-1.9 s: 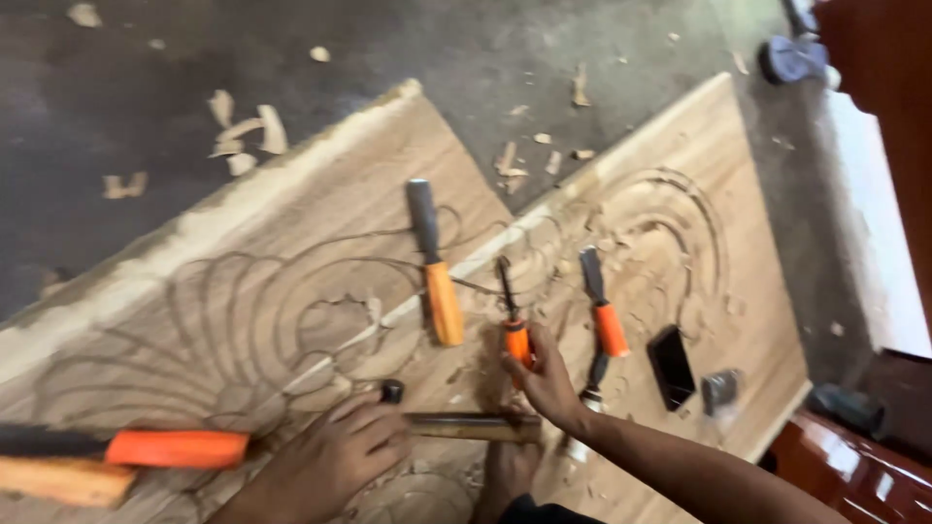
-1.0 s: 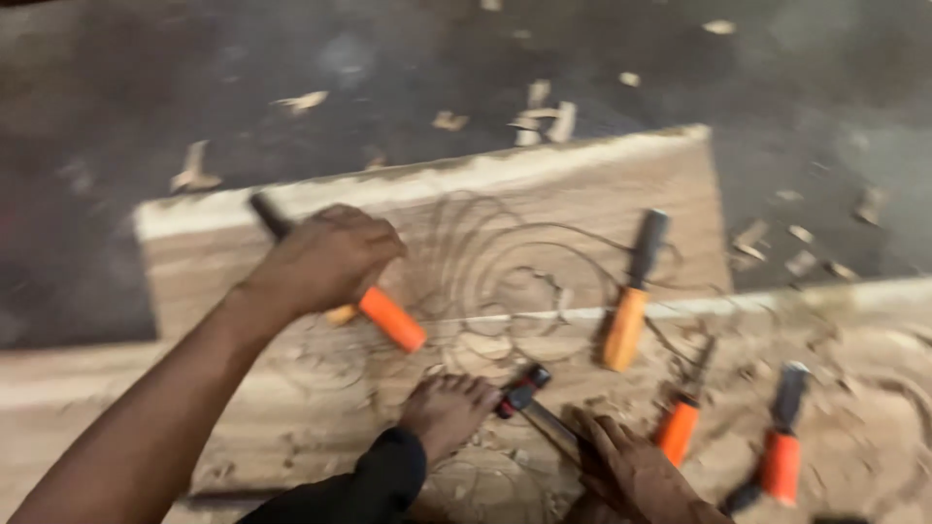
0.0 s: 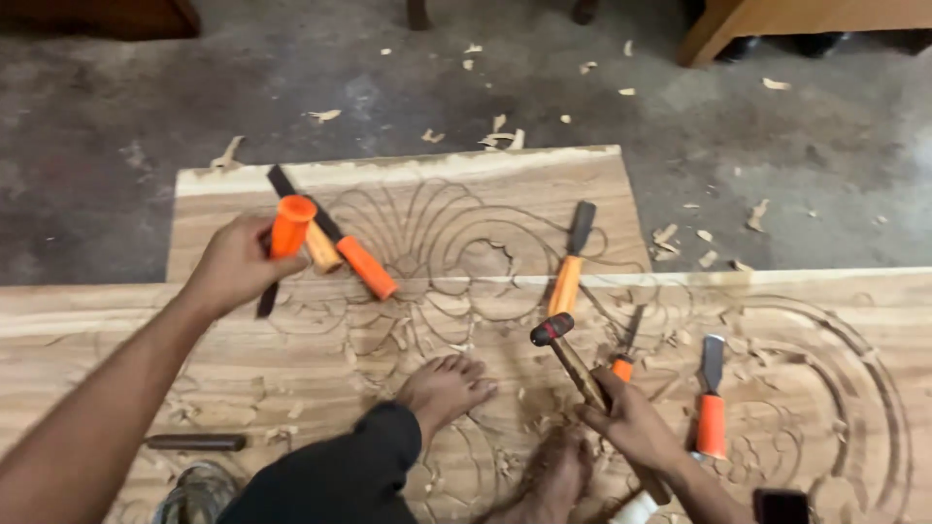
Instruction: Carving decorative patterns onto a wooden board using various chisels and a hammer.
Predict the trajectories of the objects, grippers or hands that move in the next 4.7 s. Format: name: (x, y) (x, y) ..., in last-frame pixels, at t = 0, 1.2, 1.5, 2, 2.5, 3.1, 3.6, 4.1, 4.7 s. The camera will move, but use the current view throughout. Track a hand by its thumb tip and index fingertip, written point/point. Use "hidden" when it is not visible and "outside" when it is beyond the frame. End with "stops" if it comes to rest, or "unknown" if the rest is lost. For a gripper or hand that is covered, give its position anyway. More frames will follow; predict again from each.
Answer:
red and black ball-peen hammer with wooden handle: (580, 378) (572, 363) (679, 317) (519, 203) (733, 237) (571, 278) (596, 299) (738, 276) (571, 242)
long gouge with smooth flared orange handle: (284, 247) (466, 165) (448, 185) (467, 185) (477, 200) (462, 166) (457, 195) (472, 197) (519, 198)
left hand: (304, 262)/(286, 233) (503, 184)/(490, 186) (482, 203)/(475, 211) (499, 211)/(488, 214) (520, 227)/(505, 218) (505, 200)/(495, 199) (498, 237)/(485, 238) (513, 243)/(502, 241) (547, 240)/(548, 225)
right hand: (579, 413)/(591, 397) (562, 422)/(570, 399) (644, 372)/(654, 349) (592, 245)/(590, 236) (713, 250)/(715, 258) (550, 316)/(559, 313) (568, 337)/(579, 334) (637, 281)/(652, 251) (559, 281)/(567, 276)

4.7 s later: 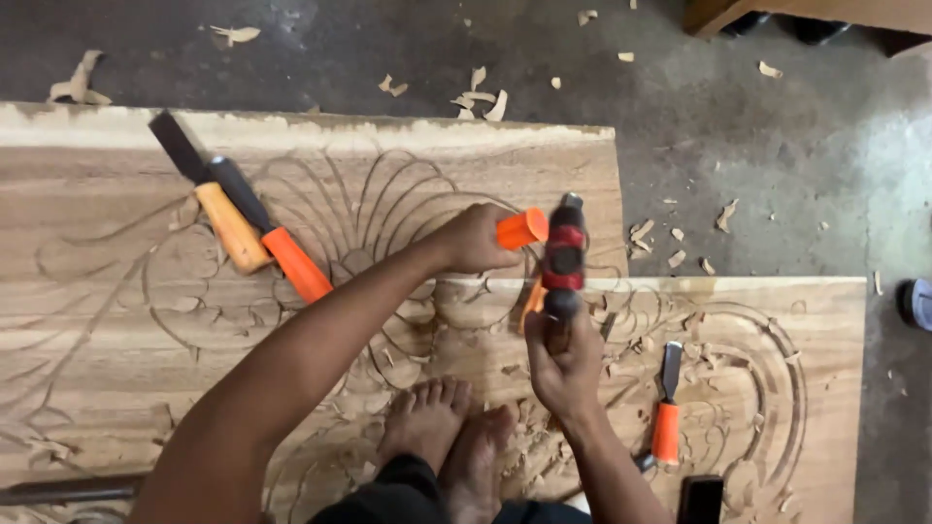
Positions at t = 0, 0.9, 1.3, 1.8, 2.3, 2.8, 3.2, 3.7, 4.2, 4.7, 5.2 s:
red and black ball-peen hammer with wooden handle: (561, 291) (501, 240) (542, 319) (516, 415) (511, 433) (511, 433) (502, 423) (501, 420) (491, 414) (504, 438) (504, 438)
long gouge with smooth flared orange handle: (504, 236) (440, 256) (437, 331) (398, 223) (418, 367) (327, 396) stops
wide chisel with yellow-orange handle: (210, 192) (210, 192) (210, 192) (210, 192) (210, 192) (210, 192) (210, 192) (210, 192) (177, 185) (191, 233) (179, 263)
left hand: (514, 262)/(514, 242) (471, 270)/(468, 253) (467, 324)/(453, 327) (412, 240)/(410, 208) (417, 387)/(432, 359) (331, 409)/(335, 380) (382, 322)/(386, 293) (513, 296)/(548, 274) (269, 267)/(262, 232) (360, 359)/(361, 334) (448, 398)/(458, 374)
right hand: (532, 320)/(541, 316) (527, 288)/(534, 263) (526, 348)/(540, 343) (511, 462)/(530, 431) (521, 353)/(529, 319) (512, 368)/(502, 337) (494, 461)/(509, 424) (491, 449)/(500, 425) (483, 448)/(488, 422) (572, 432)/(588, 411) (645, 415)/(649, 412)

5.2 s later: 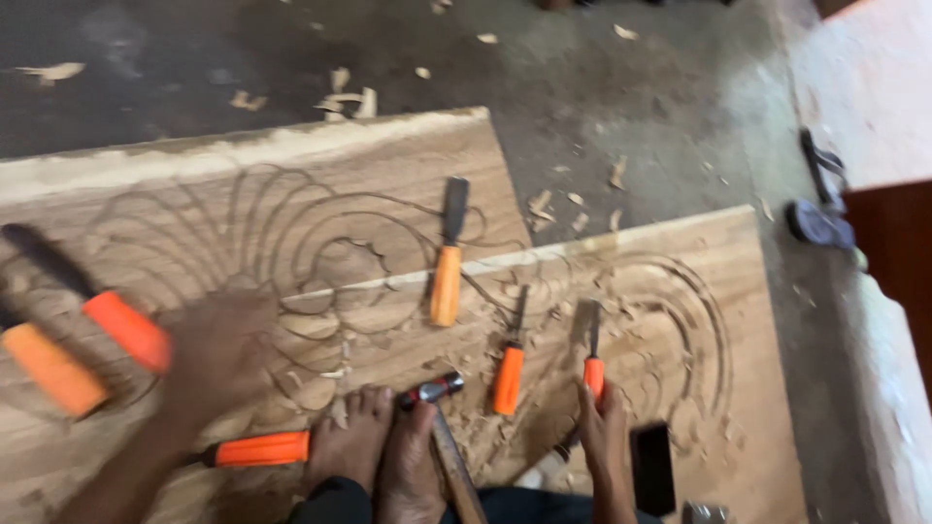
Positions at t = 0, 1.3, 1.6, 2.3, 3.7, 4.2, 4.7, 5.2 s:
red and black ball-peen hammer with wooden handle: (447, 444) hidden hidden (504, 452) hidden (458, 455) (407, 362) (470, 397)
flat chisel with battered orange handle: (594, 361) (336, 281) (338, 279) (337, 265) (348, 287) (339, 272) (336, 266) (354, 283)
left hand: (380, 418)/(387, 389) (382, 327)/(377, 304) (387, 321)/(378, 302) (409, 309)/(384, 282) (394, 324)/(383, 307) (387, 304)/(377, 291) (383, 285)/(381, 281) (394, 329)/(383, 307)

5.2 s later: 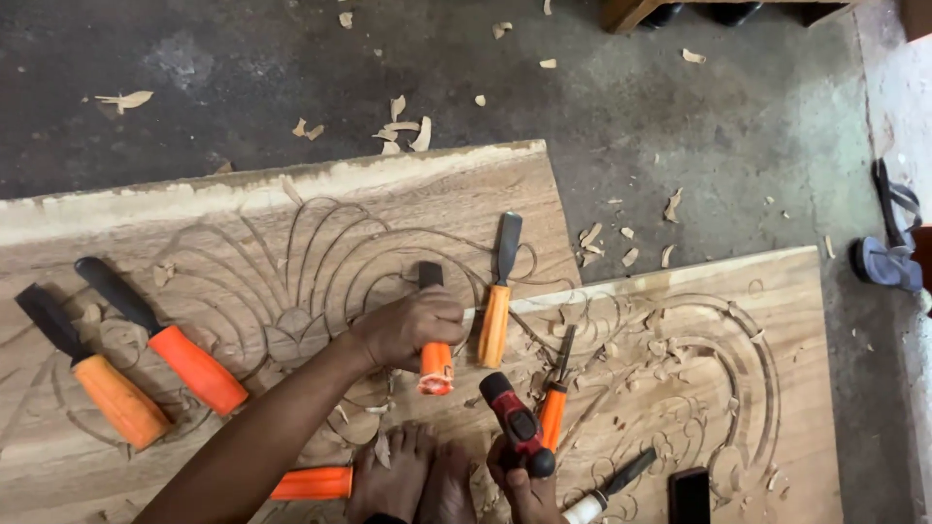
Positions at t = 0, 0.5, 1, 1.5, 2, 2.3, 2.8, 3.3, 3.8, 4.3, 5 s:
red and black ball-peen hammer with wooden handle: (515, 434) (498, 506) (444, 444) (481, 409) (480, 467) (511, 518) (515, 496) (456, 395) (583, 458) (549, 445) (587, 370)
flat chisel with battered orange handle: (434, 332) (424, 328) (423, 324) (353, 225) (429, 333) (425, 331) (430, 322) (435, 308) (399, 275) (376, 262) (405, 304)
left hand: (451, 365)/(441, 342) (441, 352)/(431, 340) (441, 347)/(434, 332) (440, 336)/(437, 327) (440, 367)/(430, 343) (441, 356)/(431, 343) (445, 354)/(435, 334) (447, 327)/(448, 310) (446, 285)/(421, 277) (395, 254)/(388, 244) (435, 295)/(425, 299)
right hand: (516, 477)/(494, 463) (503, 501)/(499, 485) (468, 468)/(476, 434) (481, 439)/(484, 415) (490, 499)/(484, 474) (500, 499)/(506, 489) (506, 468)/(502, 463) (475, 430)/(485, 407) (553, 487)/(531, 444) (544, 483)/(524, 441) (584, 398)/(575, 357)

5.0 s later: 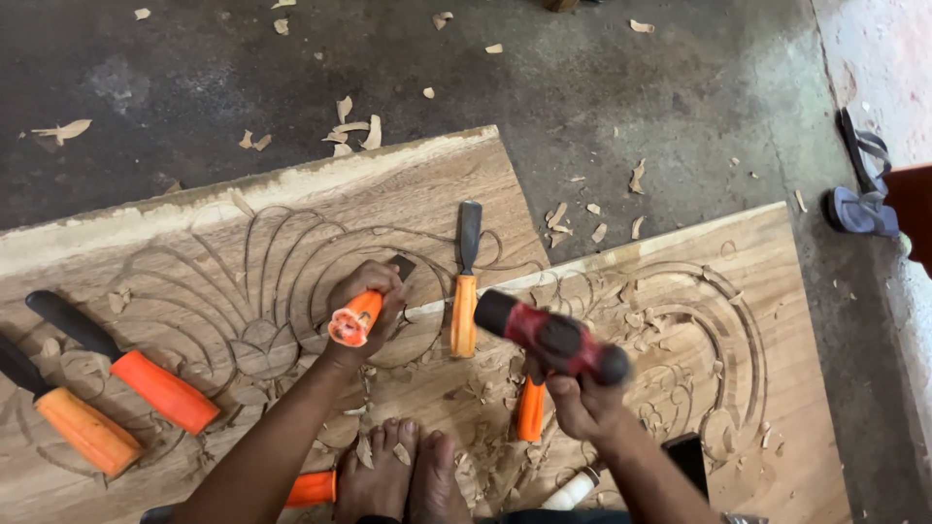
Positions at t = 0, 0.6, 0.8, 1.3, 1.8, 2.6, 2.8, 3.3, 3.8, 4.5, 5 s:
red and black ball-peen hammer with wooden handle: (550, 346) (410, 390) (426, 283) (495, 287) (374, 334) (388, 314) (416, 292) (486, 268) (479, 283) (270, 383) (425, 440)
flat chisel with battered orange handle: (370, 301) (381, 288) (356, 260) (360, 295) (367, 304) (374, 304) (368, 254) (338, 248) (365, 296) (347, 291) (385, 292)
left hand: (401, 289)/(390, 294) (419, 268)/(408, 270) (394, 253)/(385, 248) (395, 291)/(382, 288) (413, 329)/(395, 305) (413, 306)/(402, 299) (413, 247)/(400, 256) (372, 234)/(355, 243) (401, 293)/(392, 292) (409, 302)/(401, 294) (426, 278)/(417, 287)
right hand: (549, 374)/(538, 335) (461, 389)/(446, 343) (461, 314)/(482, 282) (514, 325)/(533, 314) (400, 322)/(412, 310) (397, 360)/(424, 316) (445, 325)/(457, 288) (503, 314)/(514, 297) (502, 328)/(515, 308) (385, 340)/(397, 293) (437, 340)/(438, 295)

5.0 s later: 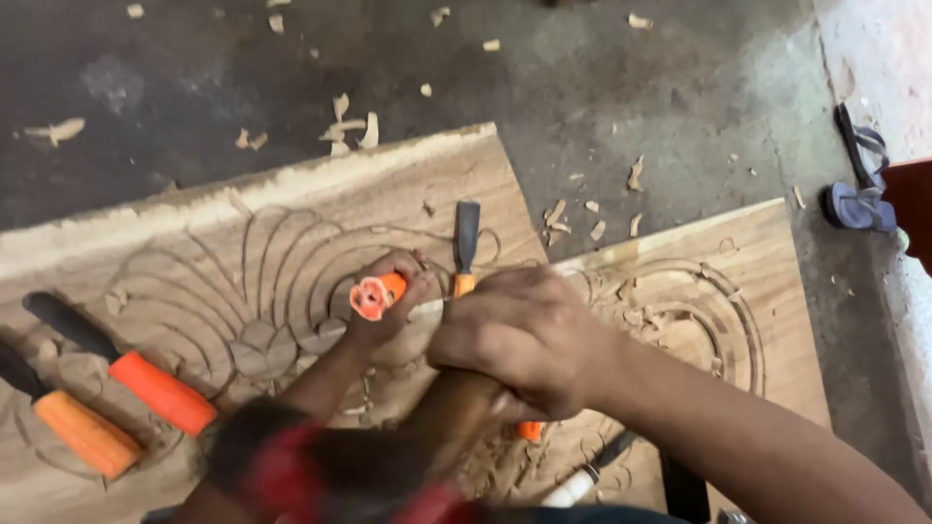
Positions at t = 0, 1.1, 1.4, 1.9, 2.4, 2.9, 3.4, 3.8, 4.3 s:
red and black ball-peen hammer with wooden handle: (430, 437) (534, 287) (384, 305) (398, 323) (494, 294) (505, 302) (521, 369) (337, 382) (472, 438)
flat chisel with battered orange handle: (386, 288) (367, 296) (369, 299) (393, 294) (359, 252) (387, 306) (384, 304) (382, 303) (401, 315)
left hand: (426, 274)/(418, 283) (417, 297)/(425, 290) (426, 299)/(423, 295) (437, 289)/(423, 291) (383, 232)/(362, 238) (431, 307)/(421, 307) (407, 305)/(420, 281) (433, 315)/(428, 311) (442, 314)/(429, 317)
right hand: (441, 338)/(441, 292) (519, 329)/(521, 315) (415, 330)/(437, 300) (441, 354)/(459, 310) (513, 335)/(529, 313) (523, 349)/(534, 327) (465, 324)/(466, 291) (418, 359)/(424, 300) (456, 349)/(465, 310)

